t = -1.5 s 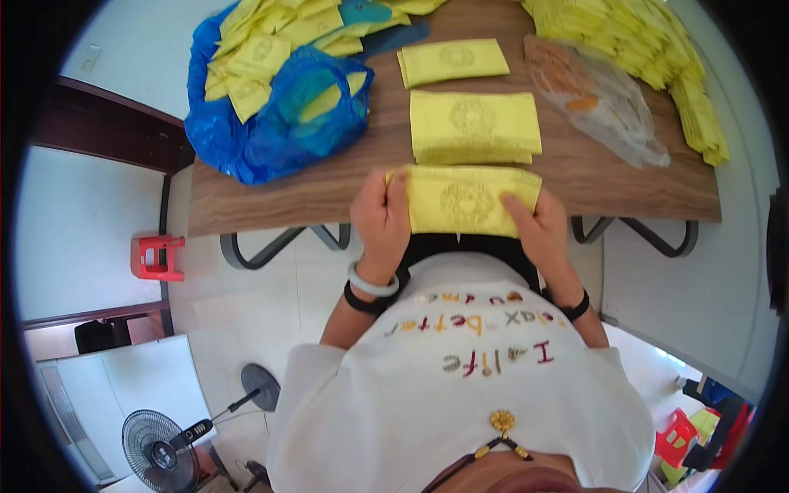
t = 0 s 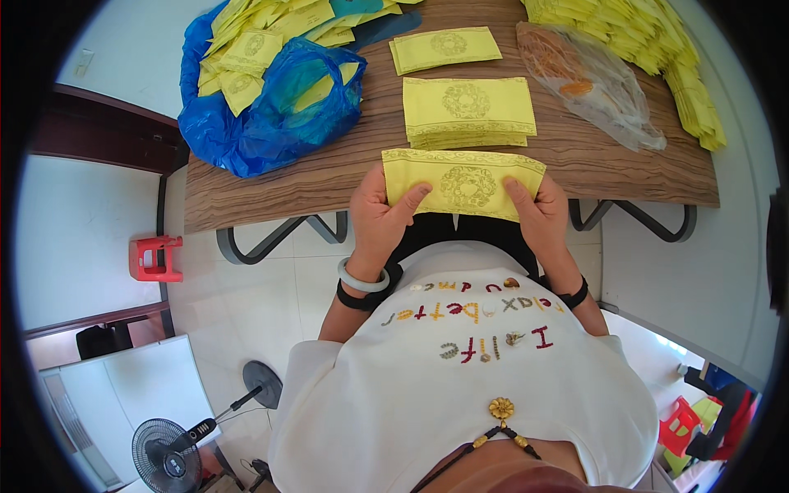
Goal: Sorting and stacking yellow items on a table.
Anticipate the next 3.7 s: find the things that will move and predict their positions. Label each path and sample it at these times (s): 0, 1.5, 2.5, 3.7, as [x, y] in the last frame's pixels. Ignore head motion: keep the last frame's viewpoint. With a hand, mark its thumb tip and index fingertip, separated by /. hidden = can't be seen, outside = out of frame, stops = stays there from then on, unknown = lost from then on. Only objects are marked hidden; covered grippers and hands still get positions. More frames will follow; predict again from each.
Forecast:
yellow printed packet: [466, 185] [466, 96] [482, 96] [482, 96]
left hand: [424, 184]/[415, 166] [417, 107]/[404, 76] [459, 137]/[486, 64] [485, 120]/[487, 46]
right hand: [508, 182]/[501, 171] [513, 88]/[519, 64] [534, 118]/[528, 111] [545, 126]/[538, 117]

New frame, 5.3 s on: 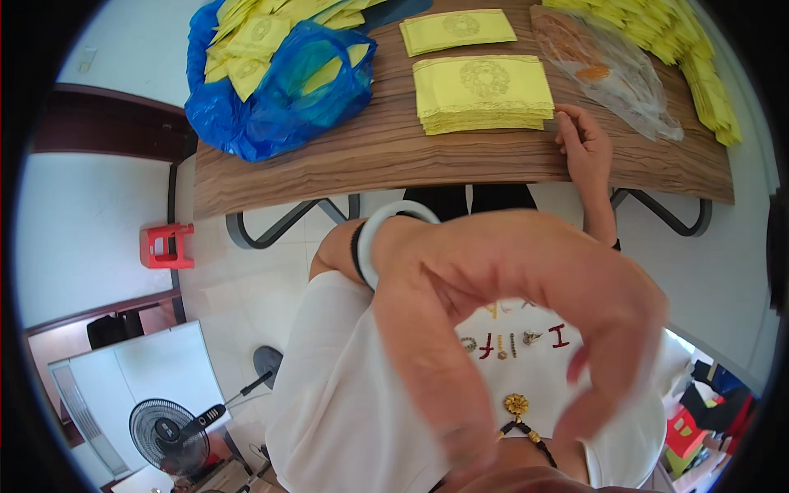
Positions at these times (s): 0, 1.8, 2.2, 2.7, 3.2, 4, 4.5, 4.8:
stack of yellow packets: [483, 104] [483, 104] [483, 104] [483, 104] [483, 104] [487, 94] [492, 103] [515, 97]
left hand: [608, 434]/[643, 396] [468, 108]/[479, 34] [469, 111]/[476, 35] [466, 120]/[477, 48] [459, 125]/[478, 57] [485, 96]/[478, 73] [476, 120]/[472, 81] [480, 132]/[479, 62]
right hand: [553, 112]/[545, 103] [547, 114]/[544, 107] [560, 92]/[558, 78] [482, 88]/[490, 51] [480, 96]/[491, 58] [566, 103]/[560, 83] stops

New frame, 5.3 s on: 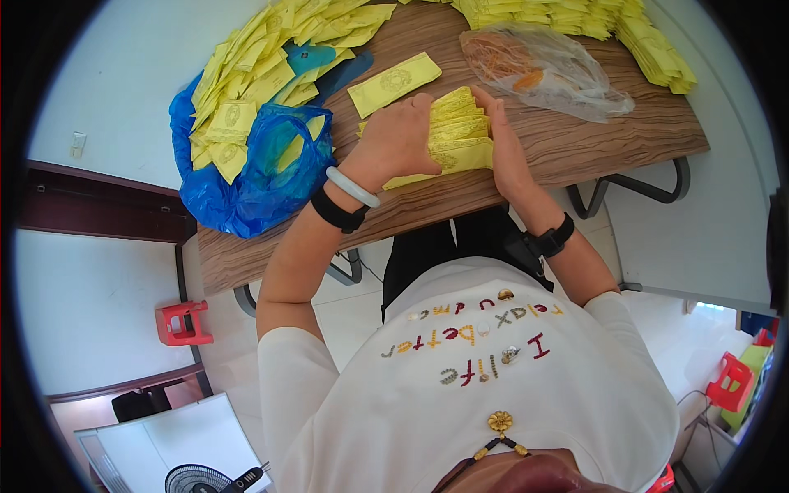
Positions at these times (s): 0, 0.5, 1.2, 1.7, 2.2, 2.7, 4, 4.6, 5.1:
stack of yellow packets: [444, 134] [445, 140] [443, 138] [439, 143] [442, 141] [432, 127] [379, 153] [379, 176] [399, 150]
left hand: [436, 165]/[426, 109] [434, 168]/[424, 130] [432, 162]/[422, 125] [433, 170]/[418, 128] [436, 164]/[420, 133] [429, 145]/[409, 116] [340, 150]/[371, 131] [325, 184]/[380, 154] [411, 164]/[407, 127]
right hand: [503, 98]/[477, 85] [509, 106]/[483, 89] [525, 110]/[499, 90] [516, 114]/[494, 97] [513, 110]/[491, 96] [515, 110]/[491, 98] [479, 121]/[464, 115] [458, 139]/[450, 135] [489, 121]/[481, 106]

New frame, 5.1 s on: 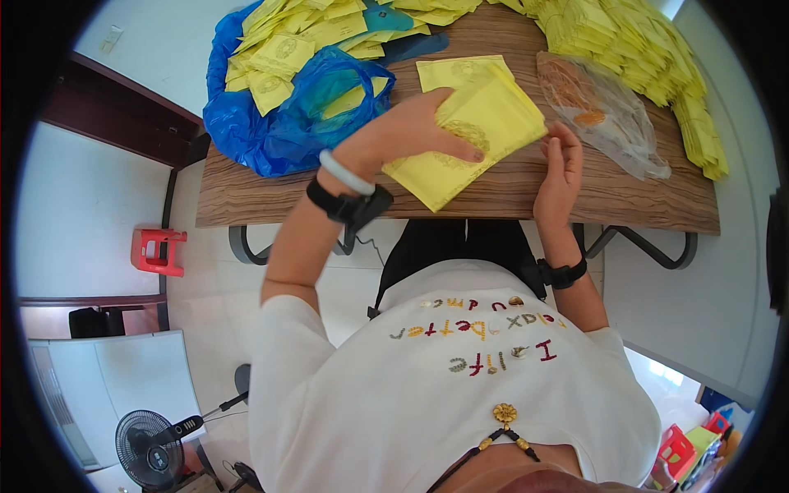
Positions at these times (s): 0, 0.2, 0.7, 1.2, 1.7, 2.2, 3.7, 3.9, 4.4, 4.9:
stack of yellow packets: [471, 137] [488, 136] [509, 134] [509, 131] [493, 146] [488, 138] [498, 133] stops
left hand: [480, 154]/[479, 118] [490, 153]/[489, 106] [488, 154]/[496, 111] [485, 149]/[492, 107] [497, 161]/[500, 136] [493, 150]/[501, 98] [484, 158]/[514, 92] [483, 154]/[514, 90] [499, 127]/[505, 68] [453, 71]/[445, 46]
right hand: [550, 142]/[547, 125] [577, 146]/[579, 123] [555, 145]/[571, 114] [551, 122]/[551, 98] [521, 133]/[544, 108] [520, 120]/[536, 110] [567, 147]/[561, 129] [568, 147]/[561, 128] [569, 153]/[563, 134] [577, 153]/[564, 135]

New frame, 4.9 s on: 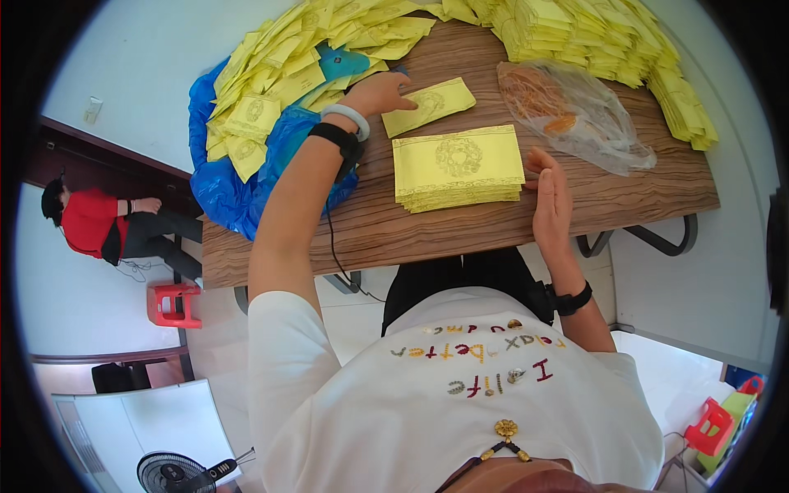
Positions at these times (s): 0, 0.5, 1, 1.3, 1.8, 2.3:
yellow printed packet: [429, 105] [426, 100] [411, 78] [453, 245] [535, 274] [589, 149]
left hand: [417, 104]/[406, 78] [426, 111]/[416, 96] [396, 74]/[390, 65] [432, 185]/[421, 163] [453, 224]/[444, 220] [305, 236]/[276, 178]
right hand: [549, 169]/[535, 150] [548, 170]/[536, 151] [555, 169]/[541, 150] [584, 166]/[557, 140] [580, 197]/[562, 186] [622, 171]/[613, 159]

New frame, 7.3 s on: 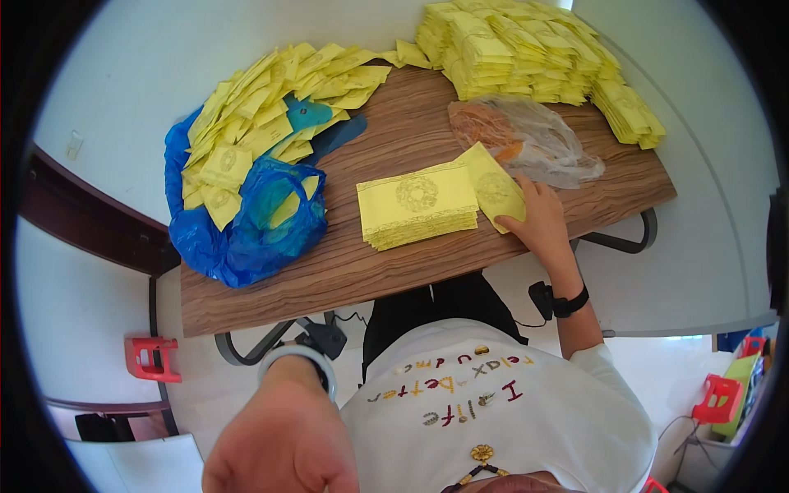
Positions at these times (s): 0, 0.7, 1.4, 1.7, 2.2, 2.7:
yellow printed packet: [493, 187] [540, 143] [416, 193] [414, 195] [439, 212] [433, 191]
left hand: outside [418, 219]/[411, 194] [352, 180]/[367, 191] [346, 181]/[365, 192] [377, 199]/[386, 218] [367, 177]/[368, 196]
right hand: [508, 215]/[522, 175] [577, 164]/[575, 152] [476, 181]/[464, 181] [476, 176]/[462, 179] [493, 182]/[484, 191] [480, 163]/[472, 171]

